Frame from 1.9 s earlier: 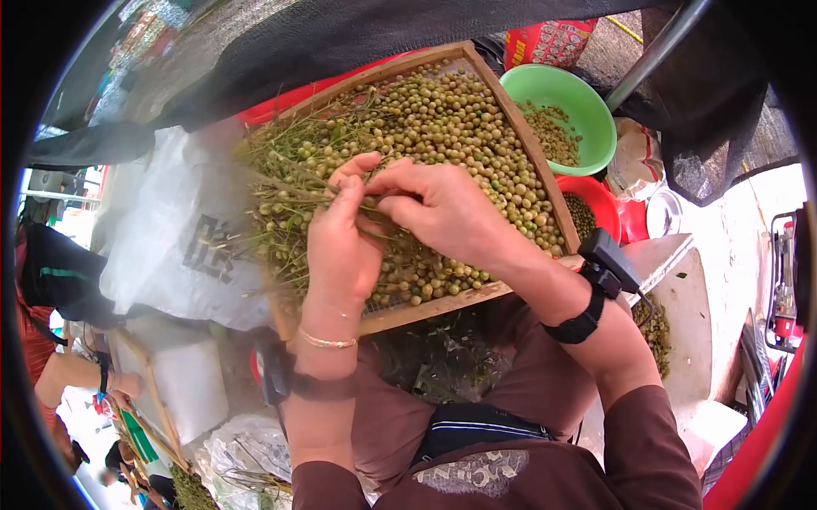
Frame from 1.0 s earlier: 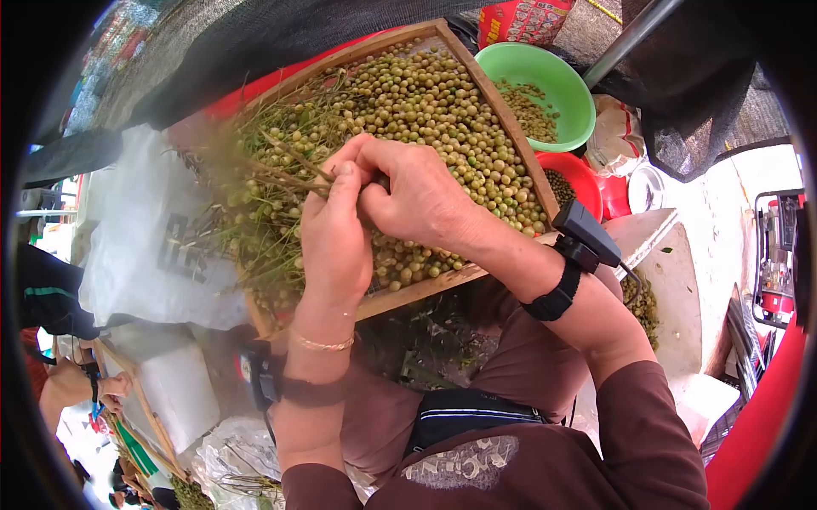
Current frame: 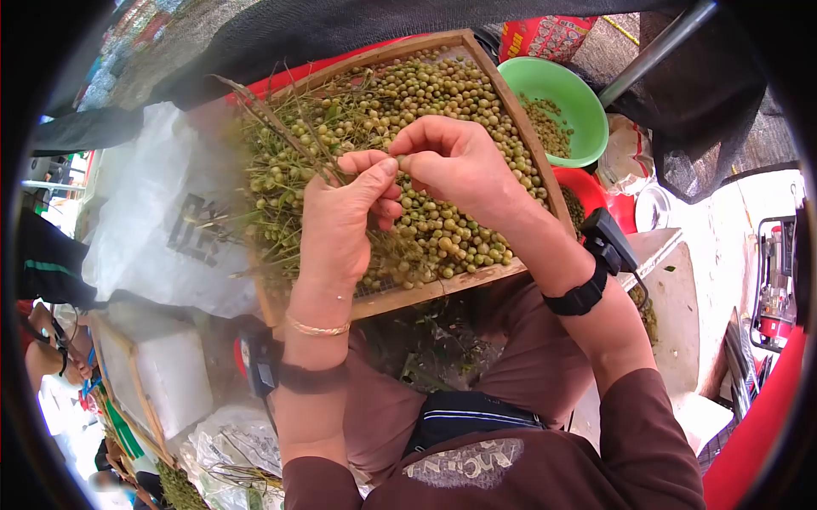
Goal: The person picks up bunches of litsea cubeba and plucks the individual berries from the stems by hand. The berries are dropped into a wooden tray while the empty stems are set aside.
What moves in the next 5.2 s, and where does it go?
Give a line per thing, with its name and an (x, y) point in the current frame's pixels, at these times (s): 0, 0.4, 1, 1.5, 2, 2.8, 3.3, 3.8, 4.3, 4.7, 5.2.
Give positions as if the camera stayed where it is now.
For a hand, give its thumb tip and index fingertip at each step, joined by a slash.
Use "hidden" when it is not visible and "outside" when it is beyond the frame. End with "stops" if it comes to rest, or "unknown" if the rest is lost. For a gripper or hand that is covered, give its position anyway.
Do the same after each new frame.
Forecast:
bunch of litsea cubeba stems with green berries: (351, 198) (391, 228) (361, 230) (363, 240) (389, 257) (383, 256) (380, 263) (385, 260) (384, 247) (379, 245) (365, 256)
left hand: (380, 156)/(386, 162) (352, 147)/(363, 157) (267, 156)/(273, 169) (281, 174)/(289, 190) (317, 174)/(326, 193) (280, 210)/(291, 216) (272, 215)/(283, 224) (282, 215)/(294, 219) (283, 214)/(293, 220) (342, 193)/(337, 207) unknown
right hand: (406, 162)/(397, 154) (433, 150)/(414, 146) (403, 198)/(391, 201) (387, 198)/(377, 195) (397, 253)/(390, 239) (408, 184)/(397, 176) (393, 255)/(381, 256) (386, 229)/(384, 242) (395, 194)/(389, 194) (389, 228)/(374, 226) (392, 247)/(374, 248)

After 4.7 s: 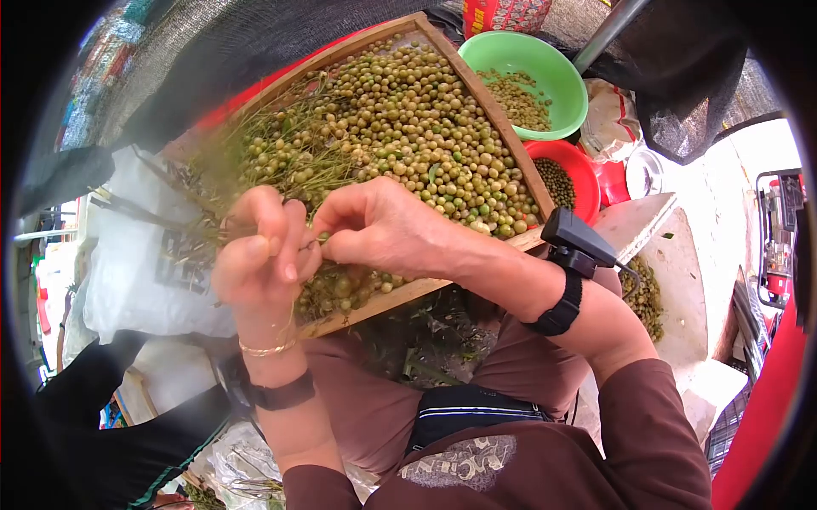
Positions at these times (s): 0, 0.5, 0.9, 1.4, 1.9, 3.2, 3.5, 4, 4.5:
bunch of litsea cubeba stems with green berries: (319, 270) (315, 279) (315, 279) (308, 258) (307, 232) (281, 225) (293, 230) (288, 237) (296, 240)
right hand: (334, 247)/(321, 246) (340, 266)/(324, 269) (330, 262)/(316, 271) (555, 54)/(531, 44) (540, 166)/(522, 138) (359, 188)/(346, 176) (350, 221)/(348, 211) (365, 220)/(355, 221) (341, 221)/(342, 230)

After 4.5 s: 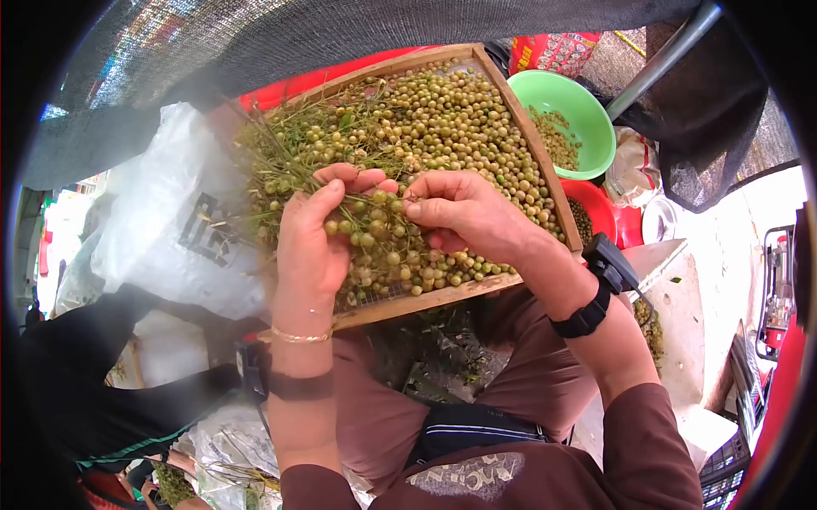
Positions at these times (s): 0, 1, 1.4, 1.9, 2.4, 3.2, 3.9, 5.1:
bunch of litsea cubeba stems with green berries: (364, 217) (375, 186) (387, 183) (372, 190) (375, 194) (400, 207) (418, 218) (380, 185)
left hand: (338, 185)/(351, 171) (351, 158)/(363, 148) (356, 155)/(369, 145) (341, 156)/(353, 145) (332, 158)/(345, 143) (362, 164)/(374, 155) (413, 172)/(415, 161) (381, 162)/(391, 161)
right hand: (412, 207)/(407, 217) (425, 164)/(421, 176) (437, 155)/(437, 167) (422, 179)/(411, 177) (441, 155)/(440, 163) (439, 177)/(416, 180) (442, 171)/(426, 160) (410, 187)/(417, 200)

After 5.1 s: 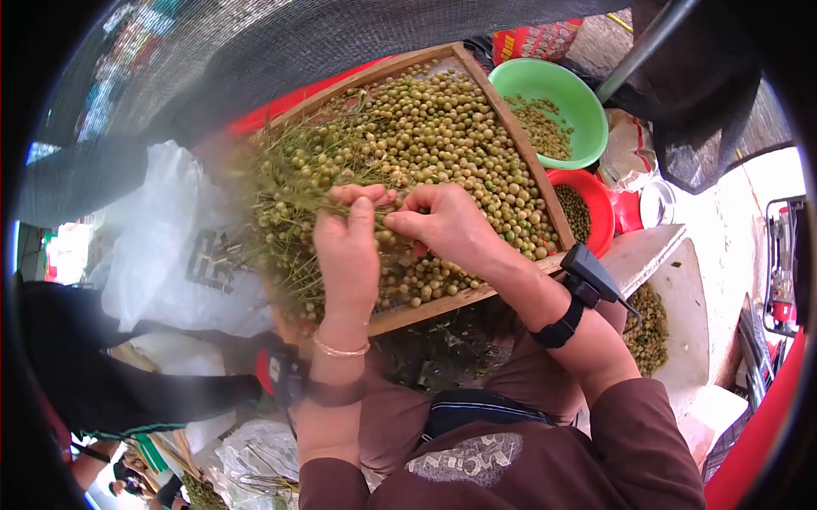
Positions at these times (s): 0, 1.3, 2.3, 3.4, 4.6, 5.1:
bunch of litsea cubeba stems with green berries: (364, 219) (336, 235) (351, 233) (377, 225) (375, 231) (371, 230)
left hand: (362, 198)/(371, 195) (331, 199)/(346, 198) (340, 199)/(351, 190) (375, 202)/(380, 200) stops
right hand: (393, 217)/(403, 228) (433, 181)/(429, 185) (402, 242)/(406, 248) (408, 206)/(406, 205) (425, 171)/(411, 169) (395, 204)/(386, 202)

